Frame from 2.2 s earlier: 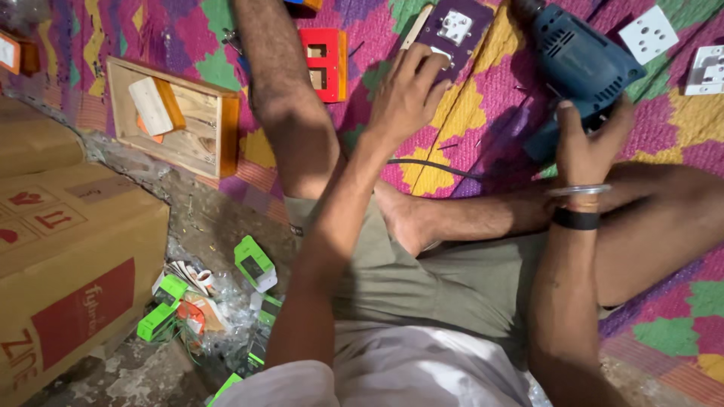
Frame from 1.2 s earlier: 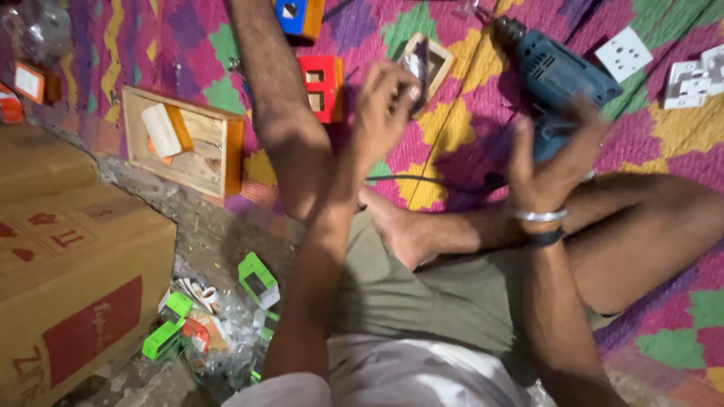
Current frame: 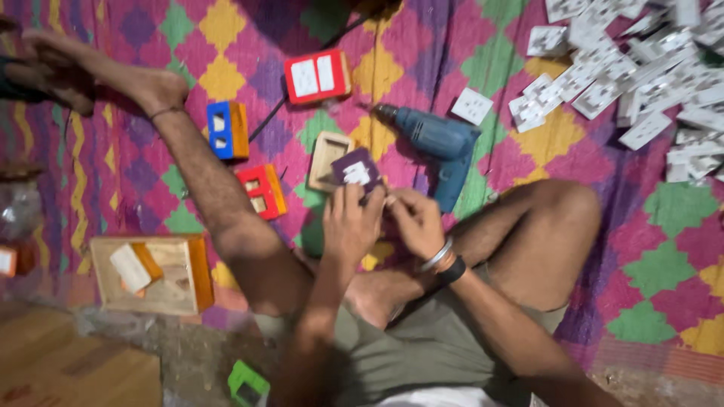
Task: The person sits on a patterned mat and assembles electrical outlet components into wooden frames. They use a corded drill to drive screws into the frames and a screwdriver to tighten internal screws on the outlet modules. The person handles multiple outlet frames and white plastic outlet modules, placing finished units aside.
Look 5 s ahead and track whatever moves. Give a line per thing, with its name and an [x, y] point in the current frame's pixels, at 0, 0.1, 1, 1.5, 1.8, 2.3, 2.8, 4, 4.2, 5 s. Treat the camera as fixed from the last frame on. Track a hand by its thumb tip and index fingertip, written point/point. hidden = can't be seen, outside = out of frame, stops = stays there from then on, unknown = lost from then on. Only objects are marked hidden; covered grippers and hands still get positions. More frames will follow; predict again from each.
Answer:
purple faceplate with white socket and switch: [359, 177] [360, 179] [349, 203] [353, 198] [348, 201] [352, 198] [356, 201] [360, 198] [358, 199] [355, 201]
left hand: [380, 202]/[379, 185] [376, 204]/[376, 192] [374, 220]/[361, 213] [370, 221]/[361, 208] [367, 224]/[358, 211] [370, 221]/[361, 211] [376, 228]/[364, 210] [378, 224]/[369, 214] [376, 221]/[366, 216] [375, 219]/[364, 208]
right hand: [390, 198]/[384, 192] [390, 199]/[384, 196] [377, 223]/[374, 214] [383, 218]/[378, 212] [377, 221]/[374, 215] [381, 222]/[379, 216] stops

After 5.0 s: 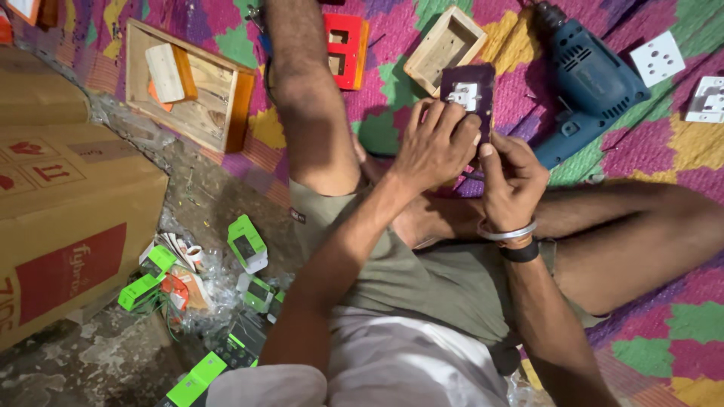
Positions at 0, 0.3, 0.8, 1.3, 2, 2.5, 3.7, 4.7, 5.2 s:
purple faceplate with white socket and switch: [467, 102] [468, 89] [484, 80] [492, 72] [473, 98] [460, 112] [436, 148] [416, 188] [407, 170]
yellow-handled screwdriver: hidden hidden hidden hidden hidden hidden hidden outside [352, 66]
left hand: [480, 134]/[477, 115] [480, 128]/[472, 118] [492, 121]/[498, 103] [505, 107]/[490, 102] [483, 136]/[478, 121] [454, 144]/[452, 133] [427, 173]/[420, 163] [392, 206]/[402, 199] [379, 201]/[384, 193]
right hand: [487, 145]/[489, 132] [489, 141]/[490, 132] [498, 127]/[495, 115] [502, 125]/[502, 112] [491, 146]/[498, 134] [467, 154]/[475, 140] [530, 110]/[551, 94] outside [273, 24]/[275, 14]

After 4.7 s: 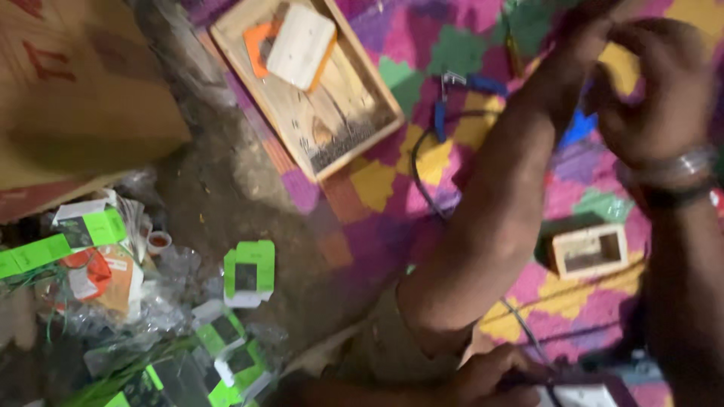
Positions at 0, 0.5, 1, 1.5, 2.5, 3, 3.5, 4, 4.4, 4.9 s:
purple faceplate with white socket and switch: [583, 395] [545, 337] [561, 334] [551, 353] [552, 357] [536, 366] [545, 364] stops
yellow-handled screwdriver: [512, 47] [571, 215] [623, 367] [559, 404] [546, 398] [538, 404] [544, 404] [539, 399] [538, 400] [532, 389]
left hand: [542, 389]/[539, 375] [498, 346]/[496, 331] [544, 354]/[550, 333] [529, 359]/[537, 345] [531, 365]/[539, 350] [512, 359]/[525, 356] [523, 363]/[534, 358] [521, 362]/[534, 359] stops
right hand: [602, 82]/[613, 51] [458, 55]/[464, 46] [601, 380]/[599, 374] [544, 405]/[547, 389] [534, 396]/[536, 385] outside/[525, 394] [532, 404]/[528, 391] [525, 398]/[519, 382] [523, 394]/[528, 389] [524, 388]/[527, 392]

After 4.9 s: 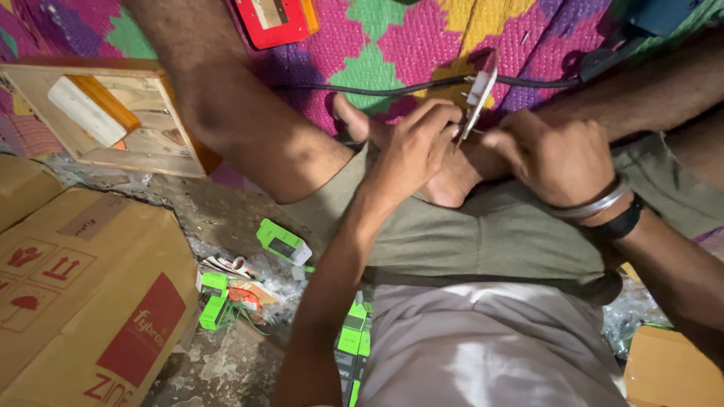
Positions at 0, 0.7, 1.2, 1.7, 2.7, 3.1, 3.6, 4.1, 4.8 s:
purple faceplate with white socket and switch: [477, 98] [475, 96] [475, 95] [478, 96] [476, 83] [475, 82] [475, 90] [475, 89] [468, 95]
yellow-handled screwdriver: [498, 137] [504, 132] [504, 131] [513, 135] [511, 107] [512, 105] [499, 114] [503, 121] [496, 139]
left hand: [452, 129]/[459, 114] [452, 128]/[455, 112] [452, 128]/[455, 112] [455, 129]/[459, 113] [456, 116]/[458, 95] [456, 115]/[457, 95] [459, 119]/[457, 102] [451, 116]/[455, 97] [441, 129]/[444, 112]
right hand: [499, 138]/[516, 136] [502, 135]/[517, 133] [500, 137]/[508, 132] [501, 138]/[520, 134] [490, 117]/[501, 110] [489, 111]/[499, 105] [486, 109]/[495, 106] [496, 127]/[491, 115] [484, 137]/[492, 128]

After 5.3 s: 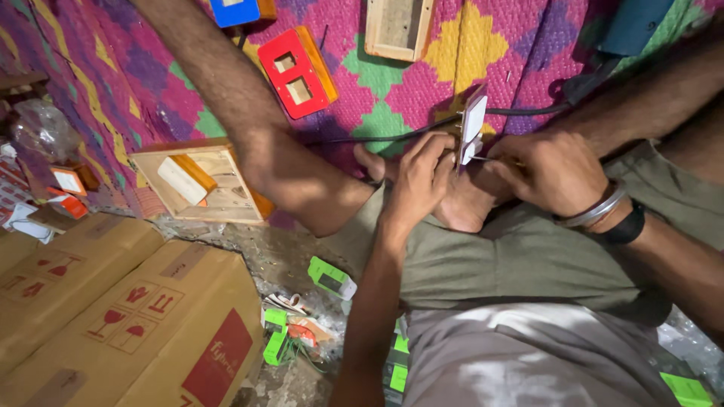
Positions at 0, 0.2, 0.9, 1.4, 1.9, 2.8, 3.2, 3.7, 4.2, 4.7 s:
purple faceplate with white socket and switch: [472, 127] [469, 130] [468, 131] [466, 128] [475, 128] [491, 140] [495, 155] [488, 140] [478, 133] [474, 135]
yellow-handled screwdriver: [502, 162] [501, 163] [495, 165] [511, 143] [507, 146] [507, 171] [538, 147] [506, 154] [492, 167] [495, 170]
left hand: [450, 158]/[451, 144] [448, 156]/[450, 142] [445, 155]/[447, 143] [448, 152]/[449, 135] [462, 161]/[462, 142] [465, 163]/[465, 151] [471, 172]/[475, 155] [464, 159]/[457, 160] [452, 154]/[440, 160] [449, 154]/[438, 161]
right hand: [493, 169]/[498, 157] [489, 171]/[497, 155] [501, 185]/[491, 164] [511, 153]/[505, 149] [514, 162]/[516, 149] [509, 184]/[493, 162] [526, 156]/[532, 143] [490, 169]/[507, 155] [510, 195]/[495, 174] [497, 181]/[494, 168]

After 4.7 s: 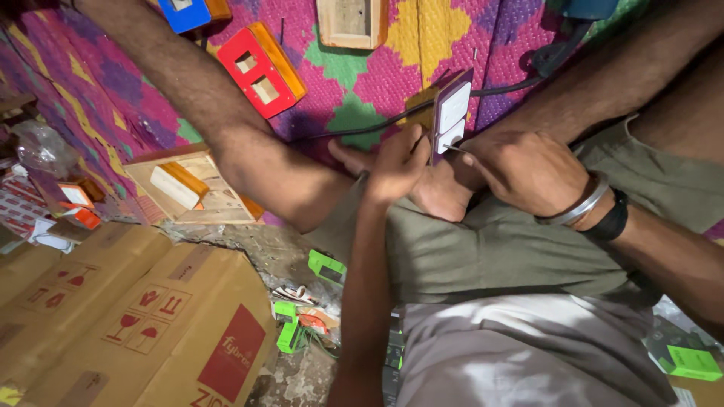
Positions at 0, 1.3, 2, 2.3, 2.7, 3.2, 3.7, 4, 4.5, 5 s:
yellow-handled screwdriver: [467, 153] [459, 144] [458, 144] [461, 142] [464, 140] [468, 138] [462, 151] [467, 153] [475, 153] [476, 158]
right hand: [470, 164]/[467, 150] [464, 156]/[473, 144] [477, 158]/[481, 152] [474, 165]/[475, 154] [460, 155]/[463, 146] [499, 155]/[478, 125] [482, 171]/[465, 146] [472, 161]/[471, 153] [472, 160]/[472, 148] [473, 164]/[463, 149]

